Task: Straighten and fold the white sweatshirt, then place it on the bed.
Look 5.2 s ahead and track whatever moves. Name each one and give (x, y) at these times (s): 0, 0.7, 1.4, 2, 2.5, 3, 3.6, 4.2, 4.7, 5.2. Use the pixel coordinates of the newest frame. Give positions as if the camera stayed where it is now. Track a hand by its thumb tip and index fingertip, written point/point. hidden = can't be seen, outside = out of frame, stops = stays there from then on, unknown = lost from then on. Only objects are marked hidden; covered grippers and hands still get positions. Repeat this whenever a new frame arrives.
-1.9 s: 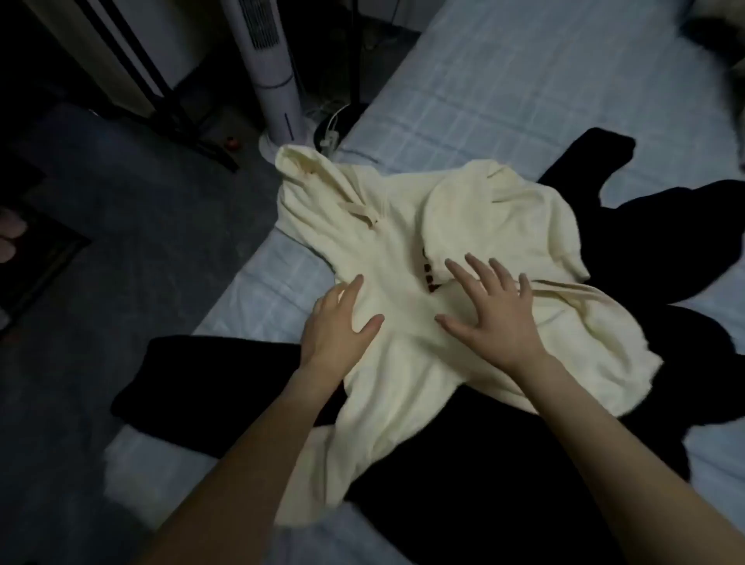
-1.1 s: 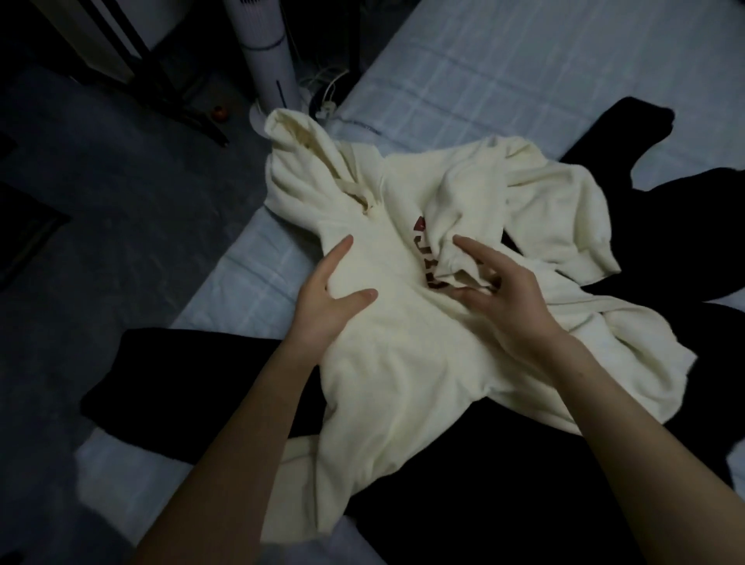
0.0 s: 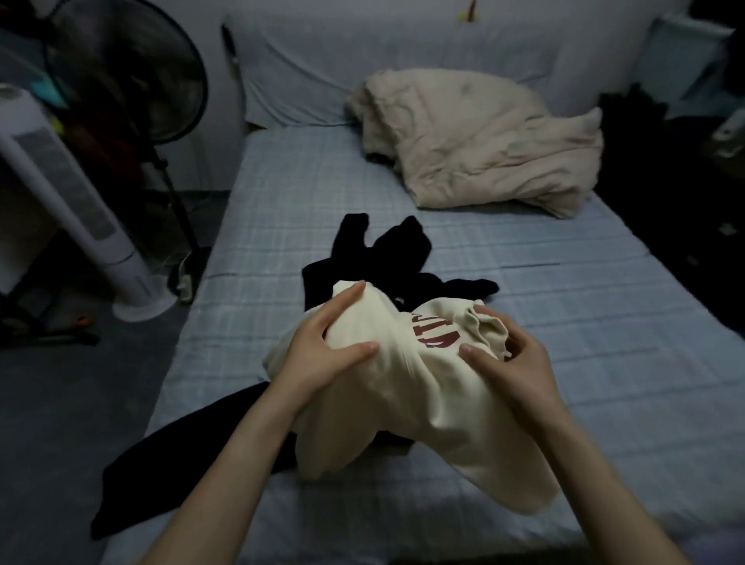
white hooded sweatshirt: (419, 367) outside outside (677, 331) (644, 352) (617, 362) (590, 323) (578, 334) (592, 339) (617, 352)
left hand: (380, 345)/(366, 283) outside outside/(738, 197) (650, 339)/(622, 313) (615, 378)/(592, 351) (593, 372)/(577, 352) (552, 301)/(541, 278) (576, 334)/(562, 324) (622, 398)/(593, 379) (612, 417)/(600, 396)
right hand: (460, 350)/(469, 315) outside outside (707, 332)/(709, 313) (667, 335)/(651, 325) (602, 337)/(585, 317) (595, 283)/(590, 260) (584, 334)/(570, 321) (628, 393)/(618, 372) (670, 437)/(653, 419)

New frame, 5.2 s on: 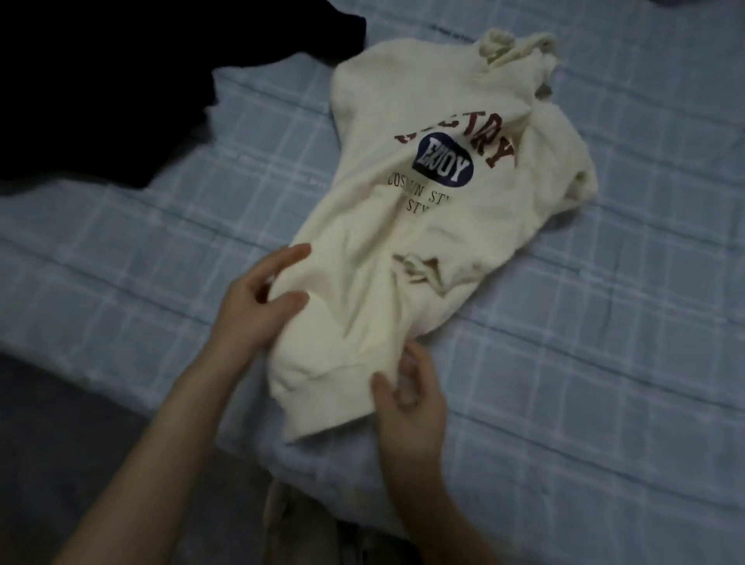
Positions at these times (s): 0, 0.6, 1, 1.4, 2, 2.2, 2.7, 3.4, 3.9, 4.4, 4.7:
white hooded sweatshirt: (425, 198) (425, 214) (426, 224) (448, 238) (438, 241) (438, 241) (451, 248) (462, 251) (439, 246) (466, 259) (477, 257)
left hand: (308, 297)/(308, 251) (378, 348)/(369, 303) (383, 367)/(374, 325) (409, 414)/(415, 370) (446, 327)/(453, 295) (449, 324)/(457, 292) (570, 173)/(589, 130) (586, 263)/(601, 244) (574, 246)/(584, 218) (635, 255)/(637, 221) (678, 235)/(684, 216)
right hand: (374, 378)/(393, 341) (391, 336)/(392, 277) (464, 326)/(457, 308) (546, 413)/(534, 404) (492, 329)/(491, 296) (549, 288)/(562, 255) (568, 268)/(585, 218) (600, 358)/(636, 312) (589, 263)/(600, 234) (677, 319)/(701, 293) (730, 273)/(739, 245)

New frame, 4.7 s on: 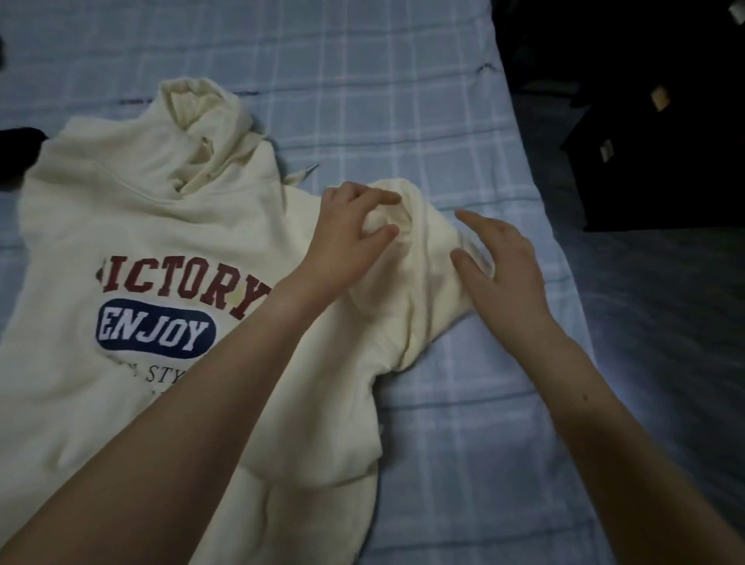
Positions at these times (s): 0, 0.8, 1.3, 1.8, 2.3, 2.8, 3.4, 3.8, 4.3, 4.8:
white hooded sweatshirt: (175, 355) (183, 332) (230, 300) (266, 278) (202, 357) (202, 357) (202, 357) (197, 363) (194, 408) (202, 386)
left hand: (393, 230)/(396, 204) (400, 234)/(390, 208) (485, 257)/(501, 232) (508, 239)/(517, 200) (401, 298)/(398, 262) (313, 300)/(315, 267) (249, 436)/(266, 383) (266, 554)/(286, 488) outside (269, 538)/(280, 478)
right hand: (454, 252)/(457, 214) (531, 288)/(554, 244) (521, 300)/(548, 266) (567, 323)/(619, 304) (445, 298)/(452, 263) (368, 295)/(375, 260) (309, 449)/(325, 401) (316, 545)/(338, 479) outside (324, 535)/(332, 476)

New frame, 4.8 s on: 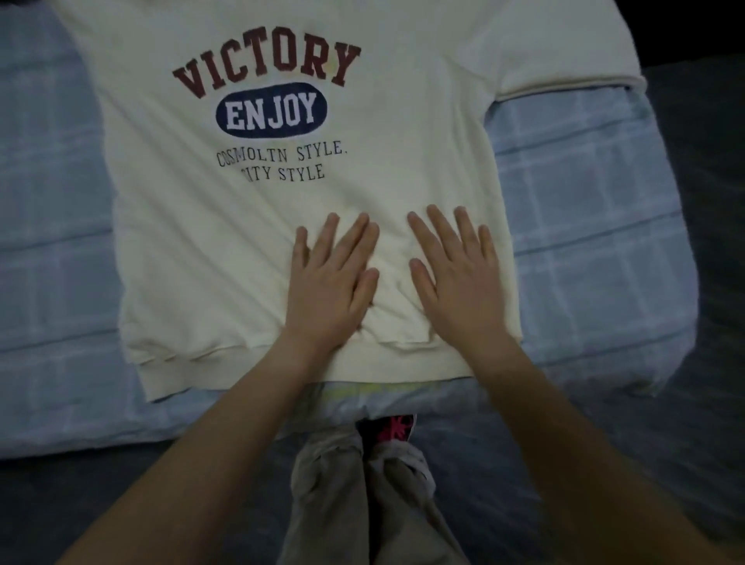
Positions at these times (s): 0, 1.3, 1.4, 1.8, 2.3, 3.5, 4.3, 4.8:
white hooded sweatshirt: (285, 163) (285, 163) (287, 162) (266, 166) (278, 166) (353, 177) (329, 175) (245, 143)
left hand: (371, 269)/(370, 229) (91, 242)/(80, 208) (101, 233)/(86, 189) (74, 264)/(39, 220) (71, 204)/(43, 171) (244, 133)/(274, 113) (173, 83)/(184, 60) outside
right hand: (418, 260)/(417, 220) (136, 252)/(146, 213) (137, 255)/(142, 215) (139, 273)/(148, 236) (111, 169)/(125, 137) (285, 10)/outside (180, 114)/(180, 77) (17, 13)/outside

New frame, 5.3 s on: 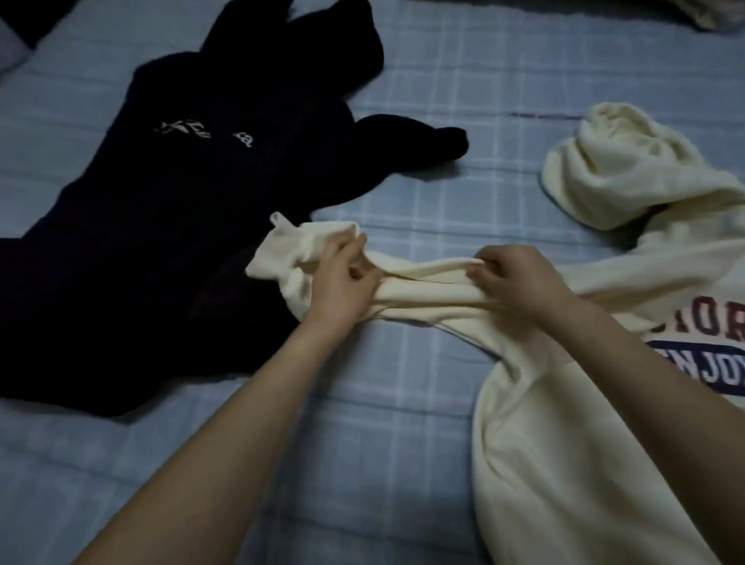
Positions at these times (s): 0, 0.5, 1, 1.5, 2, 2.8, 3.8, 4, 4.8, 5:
white hooded sweatshirt: (652, 367) (599, 365) (498, 312) (416, 274) (498, 343) (705, 428) (684, 418) stops
left hand: (380, 274)/(363, 241) (300, 256)/(265, 208) (189, 206)/(189, 189) (121, 230)/(114, 214) (207, 276)/(210, 244) (511, 514)/(465, 463) (524, 470)/(508, 415) (526, 467)/(511, 417) (222, 317)/(224, 283) (146, 294)/(99, 261)
right hand: (470, 272)/(480, 280) (397, 284)/(399, 256) (366, 193)/(362, 208) (278, 201)/(282, 190) (227, 274)/(238, 240) (537, 475)/(528, 421) (574, 452)/(567, 400) (571, 447)/(564, 393) (323, 309)/(323, 273) (322, 311)/(323, 274)

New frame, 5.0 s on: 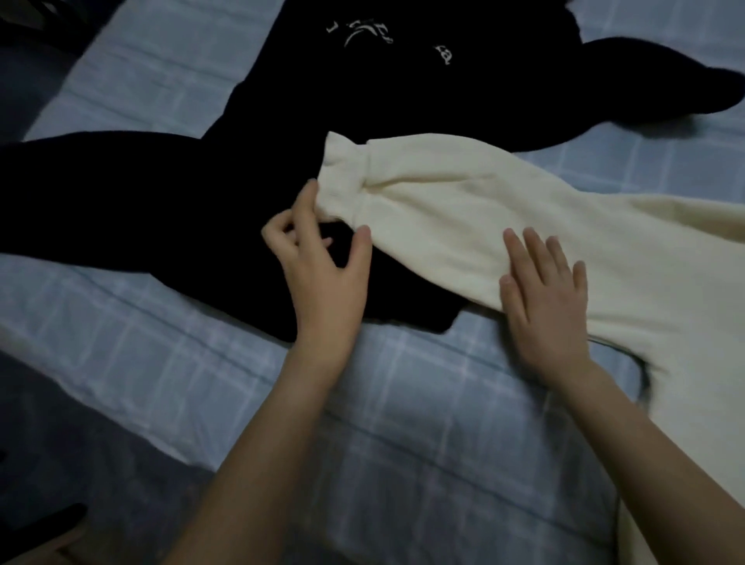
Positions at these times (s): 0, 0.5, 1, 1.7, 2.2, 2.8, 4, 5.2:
white hooded sweatshirt: (675, 303) (698, 320) outside outside outside outside outside outside
left hand: (360, 226)/(319, 181) (376, 193)/(359, 144) (670, 123)/(640, 55) outside outside (648, 372)/(687, 351) outside outside
right hand: (512, 276)/(514, 234) (502, 295)/(492, 250) outside outside outside outside outside outside

